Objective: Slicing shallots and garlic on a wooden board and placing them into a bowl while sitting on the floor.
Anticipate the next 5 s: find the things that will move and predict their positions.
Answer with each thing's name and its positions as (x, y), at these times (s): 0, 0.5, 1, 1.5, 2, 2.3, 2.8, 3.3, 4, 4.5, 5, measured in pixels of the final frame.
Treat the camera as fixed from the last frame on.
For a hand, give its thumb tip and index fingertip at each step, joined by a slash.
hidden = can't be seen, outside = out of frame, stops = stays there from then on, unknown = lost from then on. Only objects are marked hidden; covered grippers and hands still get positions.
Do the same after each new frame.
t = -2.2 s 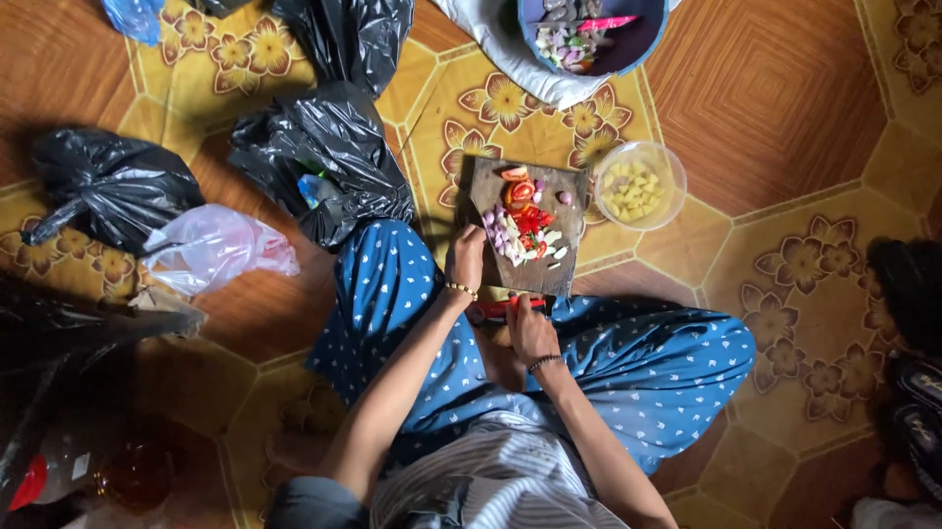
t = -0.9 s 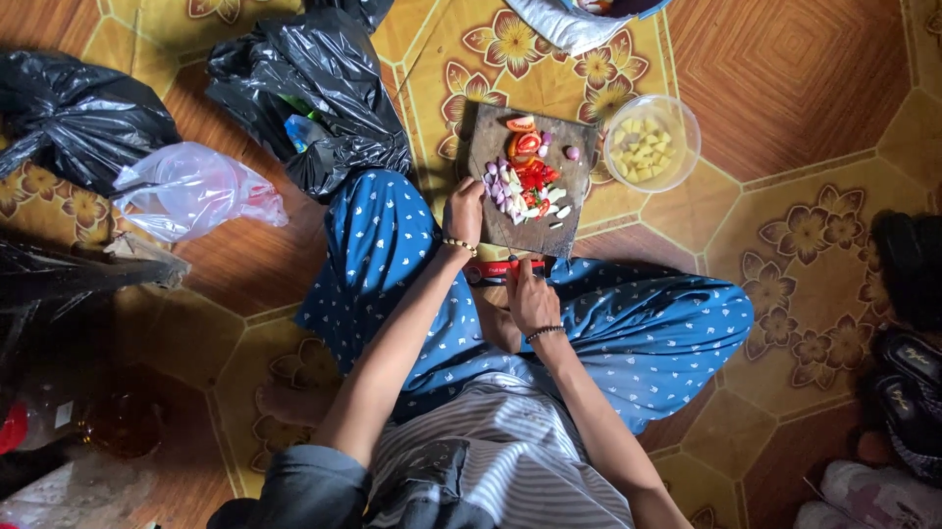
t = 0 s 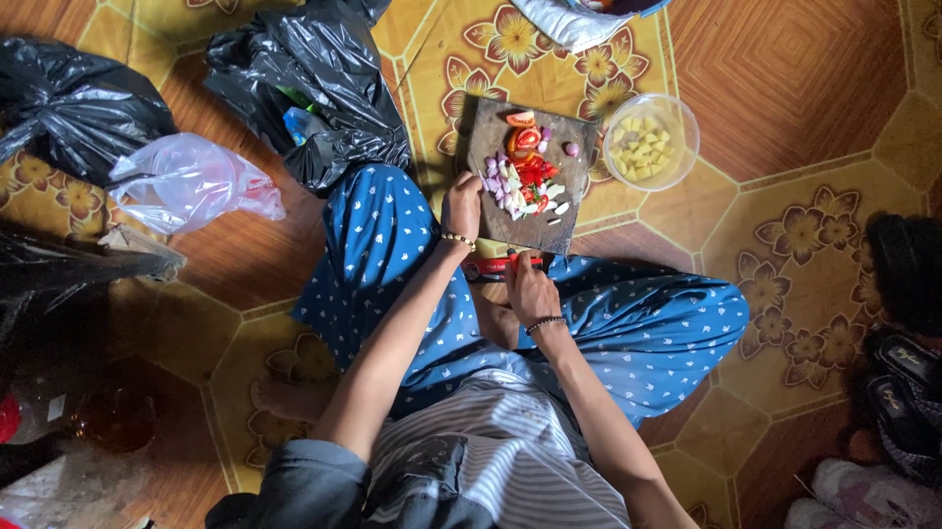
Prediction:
round peeled shallot: (571, 148) (571, 148) (571, 148) (571, 148) (571, 148) (571, 148) (571, 148) (571, 148) (571, 148) (571, 148) (519, 167)
purple shallot piece: hidden hidden (492, 170) (471, 150) (483, 185) (487, 185) (489, 188) (489, 184) hidden hidden hidden
left hand: (475, 188)/(481, 194) (488, 190)/(490, 191) (482, 174)/(492, 164) (475, 154)/(474, 153) (481, 182)/(480, 177) (478, 180)/(479, 177) (479, 181)/(479, 177) (480, 184)/(481, 179) (481, 185)/(480, 182) (572, 127)/(576, 132) (569, 103)/(577, 102)
right hand: (507, 269)/(520, 262) (514, 266)/(525, 263) (523, 280)/(531, 280) (515, 284)/(521, 285) (512, 278)/(520, 276) (511, 280)/(521, 273) (516, 281)/(526, 274) (513, 285)/(525, 278) (514, 276)/(521, 274) (517, 284)/(532, 280) (515, 288)/(528, 285)

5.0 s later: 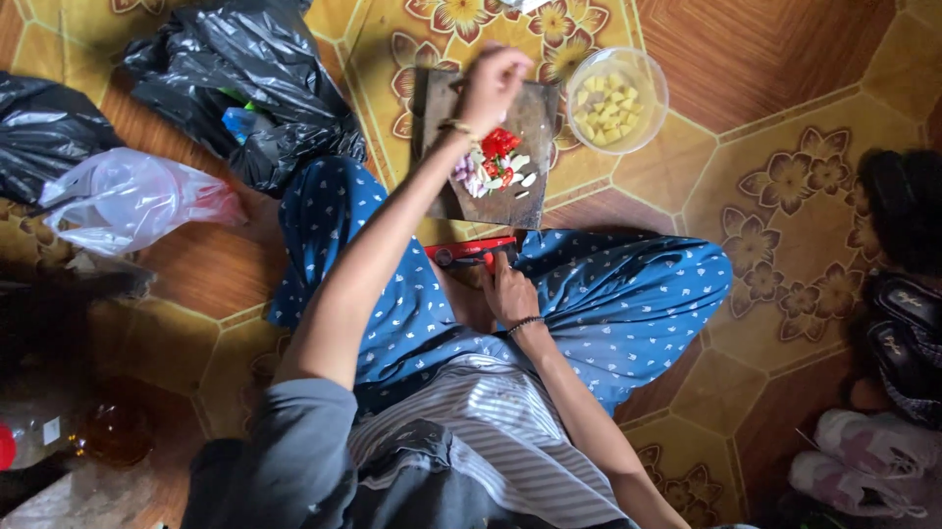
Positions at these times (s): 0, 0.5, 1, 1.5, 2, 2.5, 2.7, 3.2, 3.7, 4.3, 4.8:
round peeled shallot: (483, 141) (445, 160) (448, 156) (450, 159) (449, 158) (450, 158) (452, 155) (455, 157) hidden hidden hidden
left hand: (522, 68)/(529, 66) (447, 157)/(443, 156) (451, 154)/(446, 156) (448, 159)/(445, 160) (446, 160)/(444, 160) (449, 158)/(446, 155) (450, 155)/(447, 152) (454, 154)/(449, 156) (449, 159)/(448, 156) (457, 164)/(463, 134) (445, 167)/(447, 134)
right hand: (485, 268)/(500, 264) (482, 261)/(493, 257) (482, 264)/(492, 257) (483, 255)/(495, 251) (476, 252)/(489, 243) (487, 259)/(497, 257) (486, 260)/(497, 259) (481, 252)/(493, 248) (478, 251)/(490, 249) (498, 272)/(508, 276) (494, 271)/(503, 270)

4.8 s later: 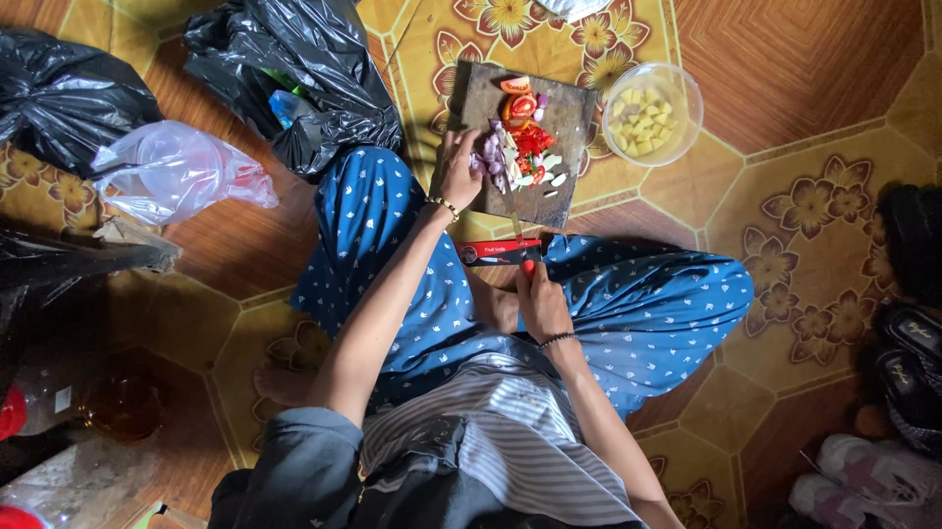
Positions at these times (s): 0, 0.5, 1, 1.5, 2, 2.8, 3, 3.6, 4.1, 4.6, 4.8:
red-handled kitchen knife: (517, 226) (509, 229) (506, 222) (509, 225) (528, 208) (662, 6) (662, 12) (680, 93) (603, 202) (617, 207) (621, 208)
handful of sliced shallots: (490, 153) (487, 155) (484, 160) (487, 160) (505, 134) outside outside outside hidden hidden hidden
left hand: (477, 169)/(482, 136) (470, 167)/(479, 141) (480, 171)/(482, 148) (484, 167)/(485, 147) (507, 144)/(509, 119) outside outside outside (489, 130)/(494, 120) (552, 139)/(559, 134) (550, 87)/(549, 81)
right hand: (520, 274)/(528, 275) (515, 279)/(523, 282) (519, 250)/(518, 254) (522, 244)/(518, 235) (544, 234)/(537, 227) (667, 38)/(672, 47) (668, 47)/(670, 55) (683, 134)/(667, 140) (615, 234)/(600, 231) (625, 241)/(613, 235) (626, 243)/(614, 237)

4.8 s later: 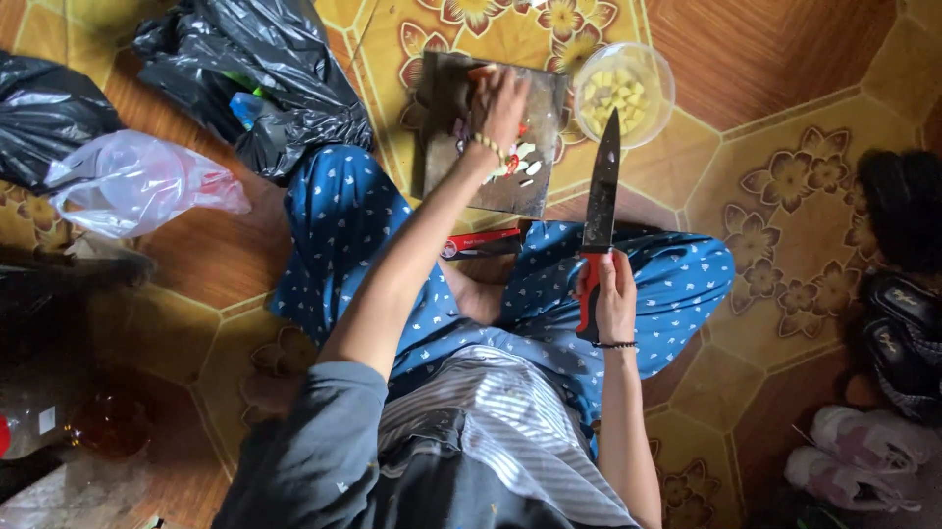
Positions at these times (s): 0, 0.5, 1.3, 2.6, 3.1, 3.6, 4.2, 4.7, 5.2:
red-handled kitchen knife: (599, 220) (584, 216) (483, 213) (480, 216) (483, 218) (479, 216) (491, 226) (488, 230) (492, 221)
small peeled shallot piece: (510, 118) (483, 135) (450, 156) (457, 154) (454, 155) (455, 156) hidden hidden hidden
left hand: (522, 90)/(521, 85) (516, 59)/(519, 60) (446, 158)/(449, 156) (454, 155)/(457, 154) (453, 153)/(453, 157) (453, 157)/(455, 155) (535, 145)/(532, 150) (534, 128)/(547, 126) (451, 150)/(445, 145)
right hand: (606, 257)/(594, 250) (587, 255)/(579, 249) (481, 242)/(488, 223) (485, 241)/(490, 234) (486, 243)/(493, 234) (483, 241)/(488, 230) (497, 257)/(506, 249) (492, 258)/(499, 250) (496, 252)/(503, 236)

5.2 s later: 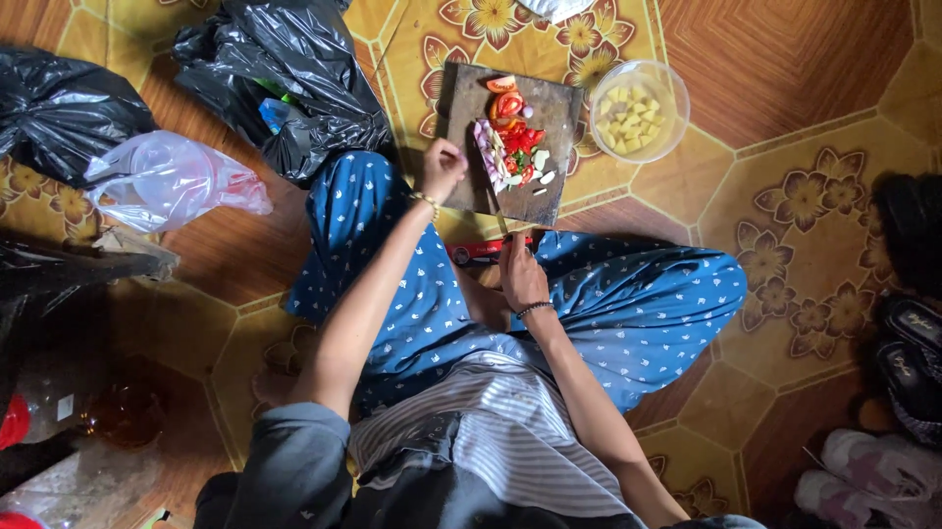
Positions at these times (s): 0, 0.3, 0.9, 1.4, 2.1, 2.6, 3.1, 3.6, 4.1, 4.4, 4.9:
left hand: (465, 152)/(459, 147) (471, 158)/(467, 160) (479, 160)/(472, 158) (477, 156)/(475, 157) (473, 158)/(474, 157) (473, 159)/(475, 159) (473, 157)/(471, 157) (475, 158)/(469, 157) (478, 157)/(476, 156) stops

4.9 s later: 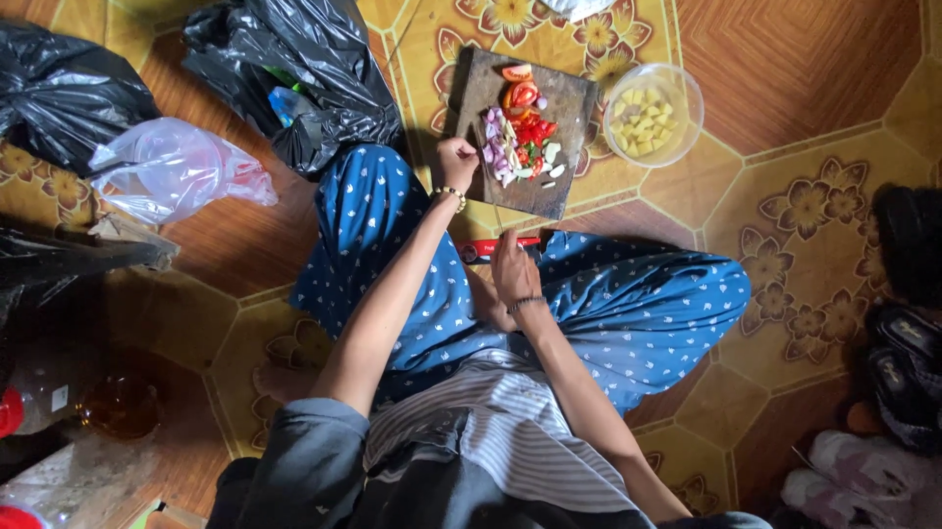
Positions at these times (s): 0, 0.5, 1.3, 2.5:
red-handled kitchen knife: (499, 220) (521, 212) (540, 223) (560, 125)
left hand: (476, 154)/(477, 151) (465, 137)/(465, 129) (501, 149)/(497, 152) (527, 108)/(529, 100)
right hand: (498, 247)/(505, 240) (519, 246)/(540, 218) (541, 267)/(576, 227) (559, 171)/(584, 134)

